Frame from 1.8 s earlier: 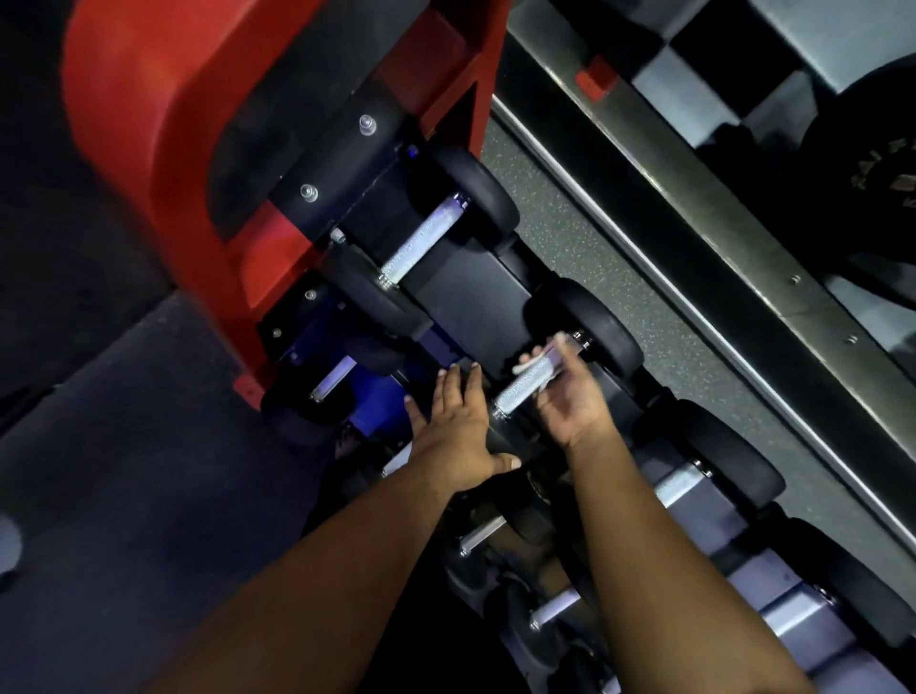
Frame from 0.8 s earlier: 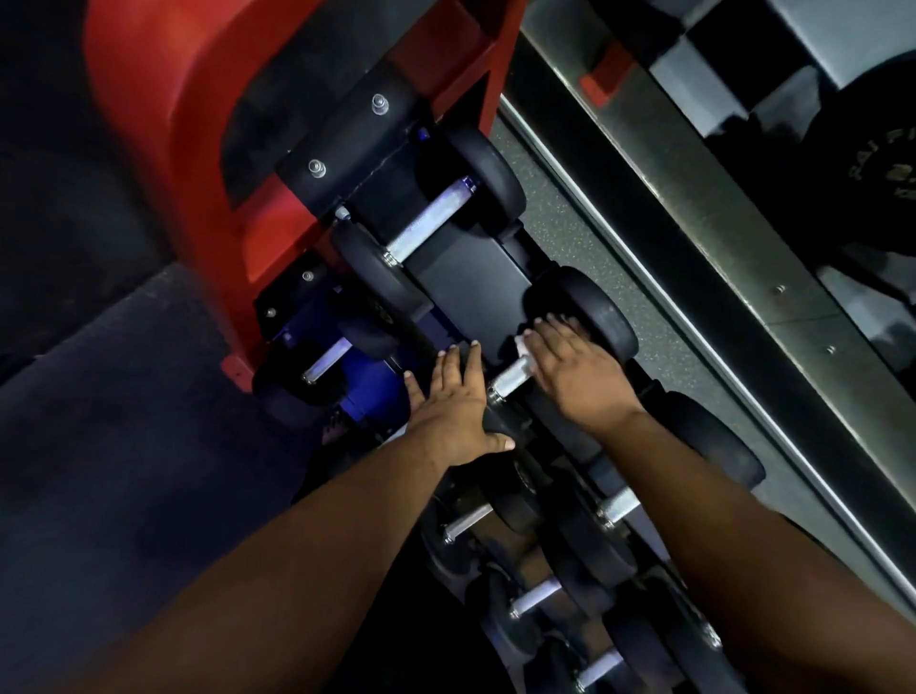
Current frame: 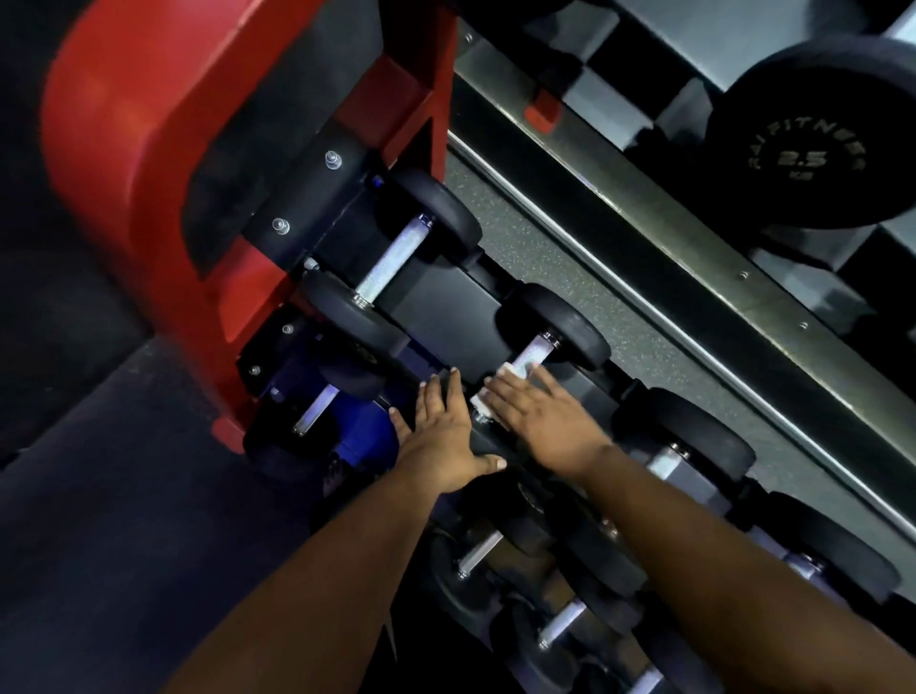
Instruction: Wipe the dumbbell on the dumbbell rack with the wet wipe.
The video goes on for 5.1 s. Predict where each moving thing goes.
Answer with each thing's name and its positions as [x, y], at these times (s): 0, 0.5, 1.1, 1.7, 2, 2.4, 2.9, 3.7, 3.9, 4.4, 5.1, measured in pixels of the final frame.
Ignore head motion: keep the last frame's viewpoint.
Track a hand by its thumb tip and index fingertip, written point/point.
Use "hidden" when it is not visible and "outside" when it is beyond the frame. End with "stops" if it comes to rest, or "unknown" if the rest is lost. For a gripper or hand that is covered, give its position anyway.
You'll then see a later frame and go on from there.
white wet wipe: [507, 375] [497, 383] [535, 395] [520, 357] [515, 362] [501, 380] [523, 379] [523, 360] [522, 356] [520, 353] [496, 398]
right hand: [510, 430]/[494, 394] [525, 399]/[497, 376] [539, 391]/[533, 380] [521, 346]/[523, 343] [512, 333]/[513, 336] [492, 353]/[497, 358] [505, 369]/[510, 356] [512, 346]/[518, 347] [512, 348]/[516, 347] [539, 382]/[519, 349] [505, 429]/[483, 410]

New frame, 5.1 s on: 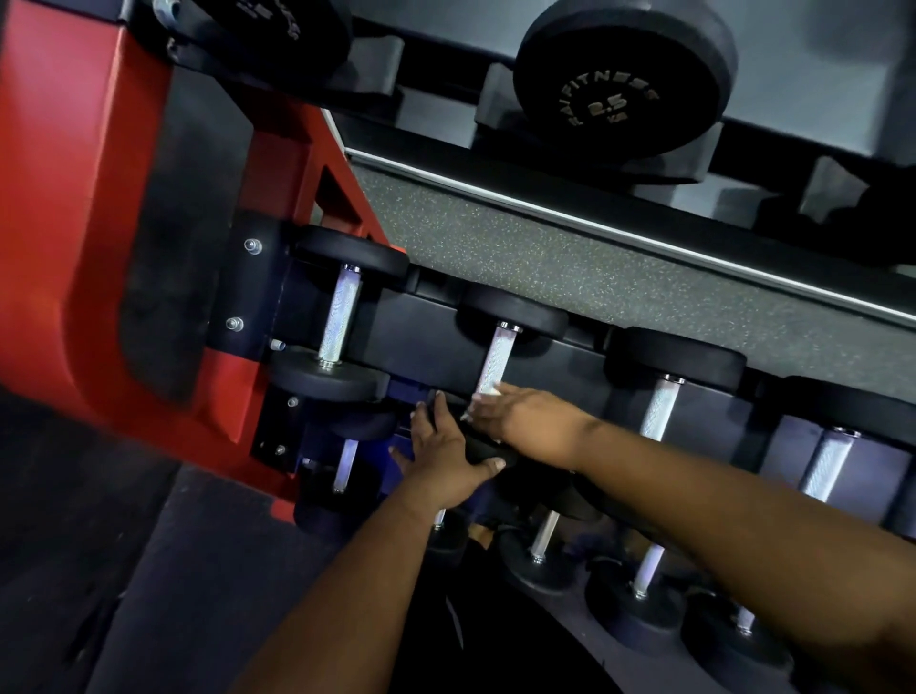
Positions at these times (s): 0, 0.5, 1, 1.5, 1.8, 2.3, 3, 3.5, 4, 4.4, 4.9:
white wet wipe: [482, 401] [496, 388] [491, 359] [485, 417] [487, 374] [443, 366] [341, 292] [324, 307] [314, 339] [320, 350] [311, 332]
left hand: [504, 460]/[433, 392] [502, 460]/[432, 391] [498, 460]/[435, 390] [499, 461]/[435, 391] [502, 462]/[437, 392] [446, 443]/[395, 380] [346, 389]/[278, 342] stops
right hand: [501, 426]/[476, 416] [483, 411]/[480, 387] [480, 343]/[481, 341] [489, 423]/[475, 422] [502, 413]/[477, 391] [462, 377]/[440, 350] [317, 281]/[328, 284] [309, 281]/[317, 294] [305, 337]/[301, 340] [322, 342]/[317, 347] [323, 337]/[307, 328]

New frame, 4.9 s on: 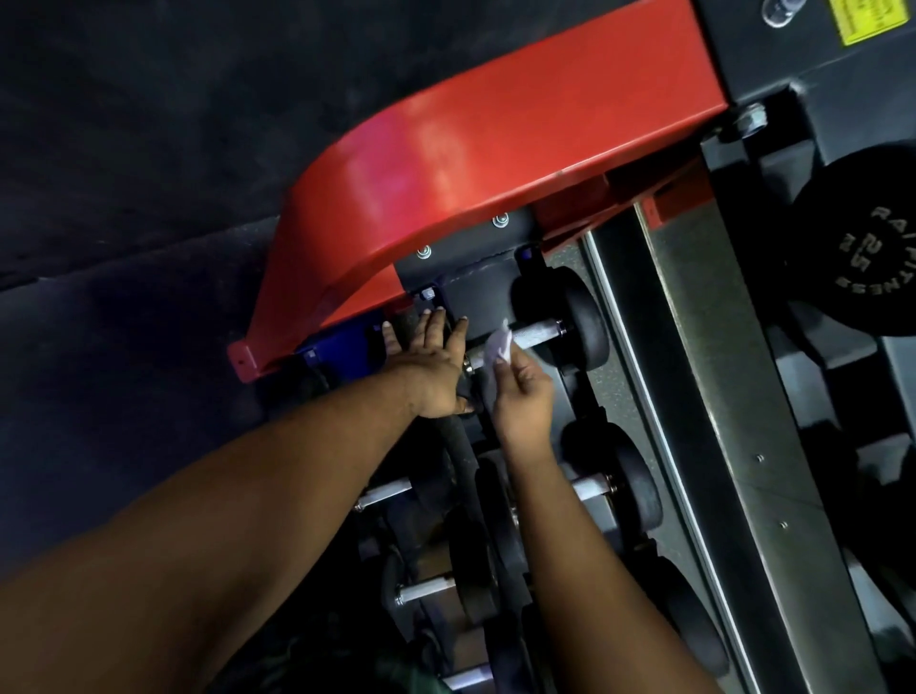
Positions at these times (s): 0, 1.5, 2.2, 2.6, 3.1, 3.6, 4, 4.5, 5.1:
white wet wipe: [498, 348] hidden hidden [530, 377] [506, 350] [523, 355] [512, 314] [537, 376] [499, 349]
right hand: [503, 363]/[496, 340] [512, 369]/[497, 329] [484, 360]/[470, 324] [524, 376]/[515, 368] [520, 320]/[518, 331] [505, 356]/[511, 350] [526, 344]/[516, 306] [543, 383]/[532, 363] [501, 324]/[498, 327]

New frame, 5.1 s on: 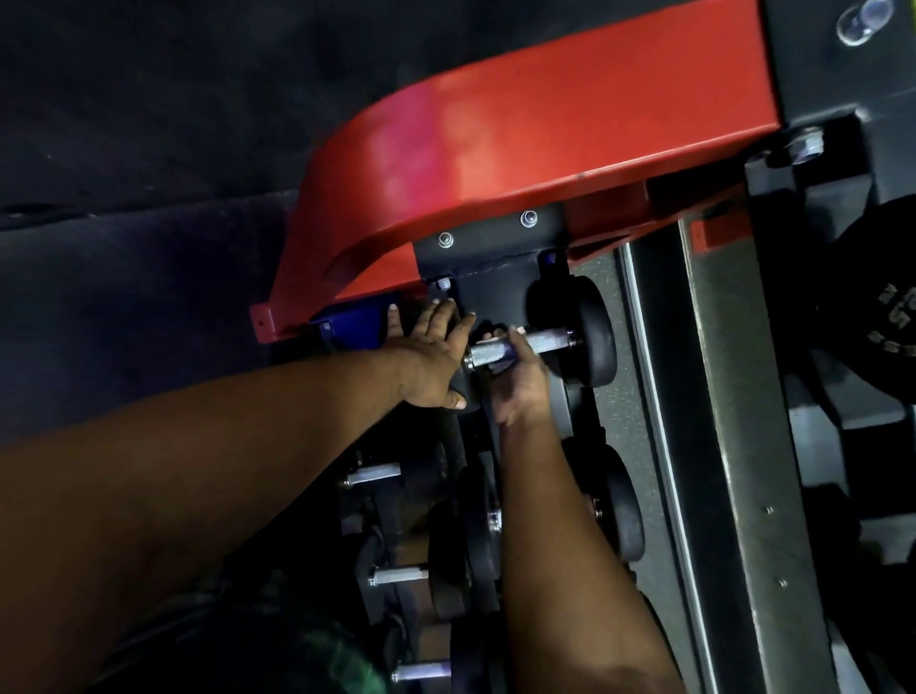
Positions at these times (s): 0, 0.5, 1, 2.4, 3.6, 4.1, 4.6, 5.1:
white wet wipe: [502, 352] [520, 350] [508, 395] outside [52, 555] [301, 434] [330, 378] [359, 371]
left hand: [461, 404]/[465, 312] [462, 405]/[468, 313] [461, 403]/[467, 315] outside [65, 541]/[74, 533] [259, 433]/[264, 400] [298, 415]/[285, 356] [323, 414]/[303, 344]
right hand: [509, 327]/[505, 330] [524, 370]/[514, 347] [499, 414]/[507, 385] outside [59, 564]/[74, 527] [301, 434]/[311, 426] [334, 401]/[330, 371] [346, 402]/[349, 371]

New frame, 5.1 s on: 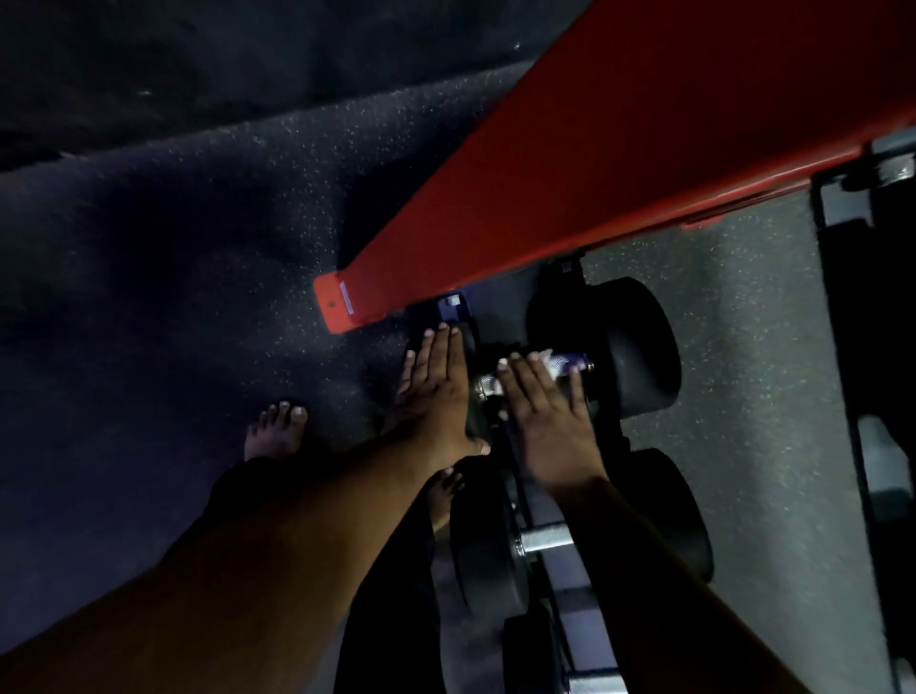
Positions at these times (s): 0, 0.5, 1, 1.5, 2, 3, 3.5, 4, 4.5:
white wet wipe: [532, 368] [521, 372] [538, 365] [534, 366] [525, 367] [507, 371] [539, 370] [543, 372] [516, 383]
left hand: [492, 449]/[448, 328] [488, 452]/[445, 329] [466, 448]/[446, 327] stops
right hand: [514, 420]/[514, 368] [527, 422]/[516, 365] [497, 415]/[515, 365] [543, 401]/[544, 350] [492, 393]/[494, 363] [513, 419]/[486, 389] [550, 345]/[549, 345] [560, 344]/[555, 342] [525, 364]/[517, 370]

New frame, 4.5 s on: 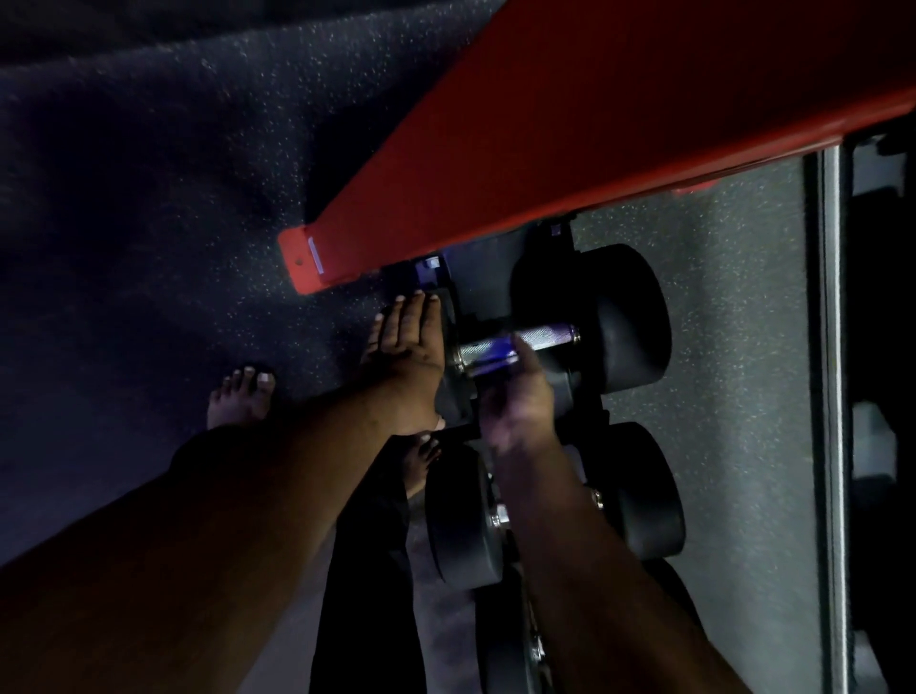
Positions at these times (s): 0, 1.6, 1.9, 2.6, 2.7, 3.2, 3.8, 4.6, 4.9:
white wet wipe: [497, 355] hidden [486, 376] [491, 354] hidden hidden hidden [489, 363] [529, 351]

